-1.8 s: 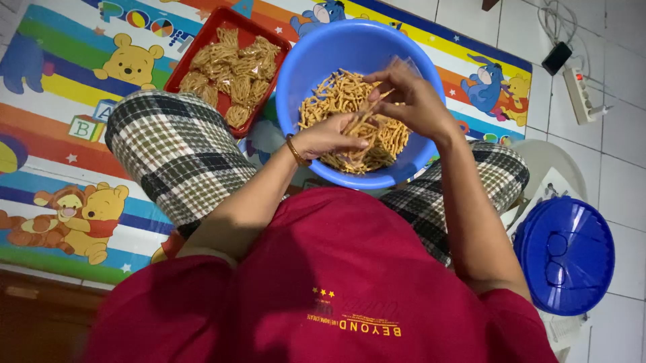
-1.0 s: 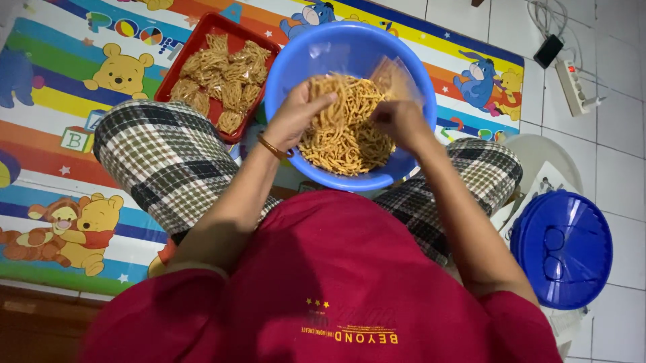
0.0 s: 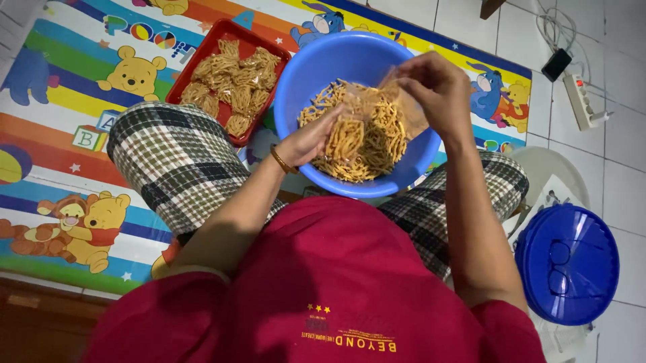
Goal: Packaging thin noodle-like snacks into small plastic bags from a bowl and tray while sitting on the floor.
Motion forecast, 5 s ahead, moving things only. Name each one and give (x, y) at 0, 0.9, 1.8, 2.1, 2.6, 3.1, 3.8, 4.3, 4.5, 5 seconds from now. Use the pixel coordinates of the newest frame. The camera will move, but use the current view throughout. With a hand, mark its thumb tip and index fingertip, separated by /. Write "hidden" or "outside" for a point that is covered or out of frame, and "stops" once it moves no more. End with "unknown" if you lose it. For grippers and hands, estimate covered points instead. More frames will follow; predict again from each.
clear plastic bag filled with snack sticks: (345, 134) (342, 146) (318, 99) (329, 110) (342, 123) (349, 131) (342, 138) (350, 144) (350, 149) (346, 147)
left hand: (337, 107)/(356, 106) (355, 106)/(360, 108) (322, 87)/(327, 76) (320, 94)/(335, 96) (343, 126)/(349, 119) (347, 132)/(358, 126) (345, 122)/(355, 120) (348, 135)/(361, 119) (362, 144)/(367, 126) (351, 142)/(358, 129)
right hand: (398, 81)/(402, 69) (366, 127)/(352, 101) (350, 142)/(340, 136) (349, 137)/(351, 134) (406, 65)/(416, 52) (371, 97)/(375, 91) (362, 101)/(362, 116) (367, 106)/(365, 119) (368, 116)/(369, 127) (363, 132)/(361, 121)

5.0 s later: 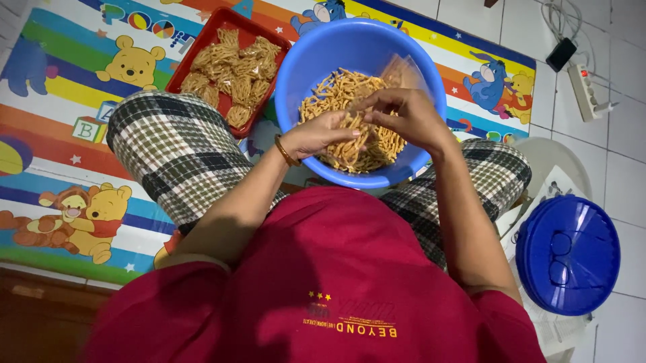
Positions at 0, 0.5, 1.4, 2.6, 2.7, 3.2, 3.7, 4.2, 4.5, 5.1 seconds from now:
clear plastic bag filled with snack sticks: (347, 139) (329, 102) (341, 123) (344, 139) (345, 139) (346, 143) (348, 147) (351, 148) (346, 136) (343, 134)
left hand: (352, 134)/(359, 121) (333, 89)/(340, 72) (336, 93)/(359, 95) (357, 94)/(364, 95) (365, 94)/(369, 98) (360, 134)/(365, 120) (360, 134)/(365, 125) (358, 124)/(367, 124) (354, 112)/(366, 114) (351, 112)/(358, 116)
right hand: (364, 123)/(362, 112) (386, 92)/(383, 92) (403, 72)/(399, 66) (369, 118)/(354, 96) (370, 115)/(358, 91) (370, 105)/(358, 99) (368, 106)/(367, 121) (360, 107)/(353, 116) (417, 80)/(398, 73) outside/(343, 305)

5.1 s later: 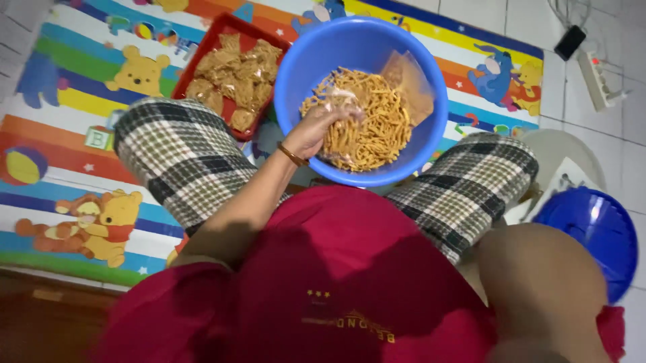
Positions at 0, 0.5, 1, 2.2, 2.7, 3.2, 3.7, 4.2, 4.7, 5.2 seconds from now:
clear plastic bag filled with snack sticks: (341, 133) (350, 143) (353, 155) (365, 174) (362, 182) stops
left hand: (348, 111)/(355, 114) (359, 118)/(368, 106) (359, 138)/(369, 131) (368, 153)/(366, 149) (363, 159)/(367, 156) (354, 162)/(361, 162) (354, 164)/(359, 164) (355, 164)/(361, 165) (356, 174)/(356, 167) (360, 172)/(359, 165)
right hand: (258, 329)/(281, 267) (380, 107)/(382, 106) (368, 118)/(379, 116) (386, 168)/(390, 143) (371, 165)/(371, 156) (381, 169)/(377, 163) (371, 179)/(376, 154) (399, 171)/(400, 168) (504, 192)/(529, 177) (399, 168)/(402, 163)

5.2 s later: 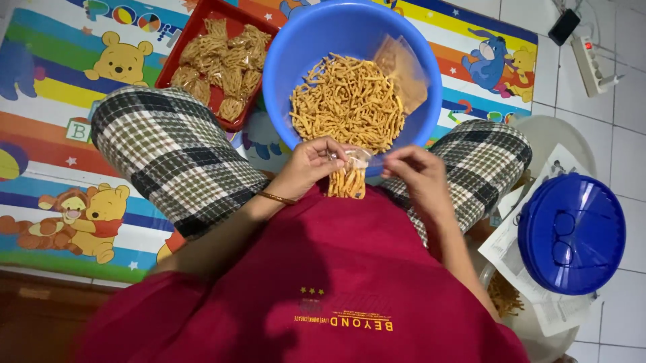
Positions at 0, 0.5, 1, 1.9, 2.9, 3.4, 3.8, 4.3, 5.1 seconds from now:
clear plastic bag filled with snack sticks: (347, 176) (346, 175) (344, 172) (351, 157) (212, 92) (202, 92) stops
left hand: (350, 165)/(349, 157) (350, 168)/(347, 156) (341, 163)/(337, 143) (351, 175)/(351, 138) (203, 95)/(199, 102) (230, 77)/(220, 60) (253, 71)/(246, 57) (240, 53)/(242, 52) (246, 49)/(236, 47)
right hand: (390, 160)/(393, 155) (472, 234)/(481, 225) (453, 198)/(474, 162) (347, 169)/(355, 143) (362, 136)/(362, 123) (357, 129)/(356, 120) (358, 131)/(357, 124) (355, 131)/(353, 128) (358, 138)/(355, 134)

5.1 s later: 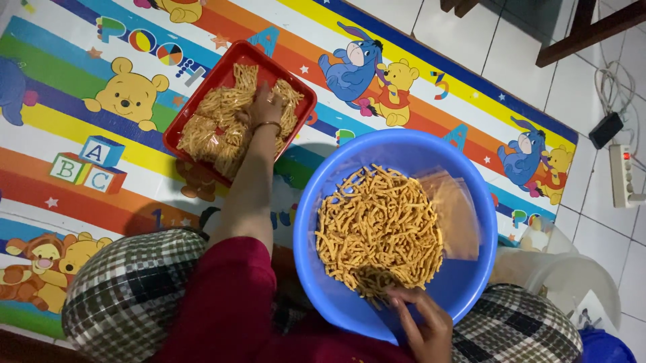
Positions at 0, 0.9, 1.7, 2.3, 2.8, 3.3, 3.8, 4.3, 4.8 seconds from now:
empty clear plastic bag: hidden hidden hidden (460, 221) (460, 221) (454, 228) (456, 226) (476, 251) (468, 244)
left hand: (276, 95)/(265, 87) (262, 98)/(257, 85) (209, 22)/outside (436, 208)/(444, 193) (448, 212)/(437, 196) (449, 215)/(439, 213) (439, 205)/(442, 202) (461, 227)/(465, 229) (444, 217)/(451, 210)
right hand: (394, 305)/(391, 296) (396, 303)/(394, 296) (500, 333)/(484, 318) outside outside outside outside (470, 257)/(493, 241) (485, 245)/(501, 251)

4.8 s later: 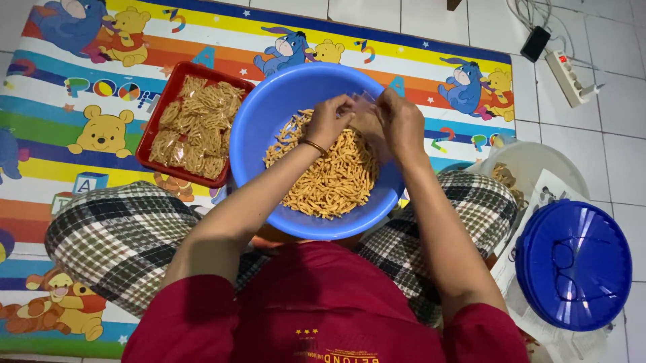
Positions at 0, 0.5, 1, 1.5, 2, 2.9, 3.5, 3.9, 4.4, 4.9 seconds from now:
empty clear plastic bag: (369, 123) (375, 124) (373, 122) (318, 145) (315, 156) (305, 159) (299, 166) (304, 177) (304, 175) (310, 169)
small bunch of yellow snack sticks: hidden hidden hidden hidden hidden hidden (339, 170) (334, 147) (320, 157) (319, 146)
left hand: (353, 116)/(354, 107) (360, 112)/(357, 107) (356, 108)/(357, 102) (324, 134)/(337, 101) (320, 148)/(320, 139) (304, 154)/(308, 141) (305, 155)/(307, 135) (310, 168)/(319, 155) (312, 163)/(315, 153) (310, 148)/(312, 147)
right hand: (372, 111)/(380, 107) (379, 106)/(383, 104) (375, 106)/(378, 100) (346, 121)/(345, 124) (340, 123)/(339, 127) (350, 186)/(342, 164) (350, 179)/(341, 163) (345, 149)/(346, 132) (331, 162)/(321, 153) (336, 148)/(323, 144)

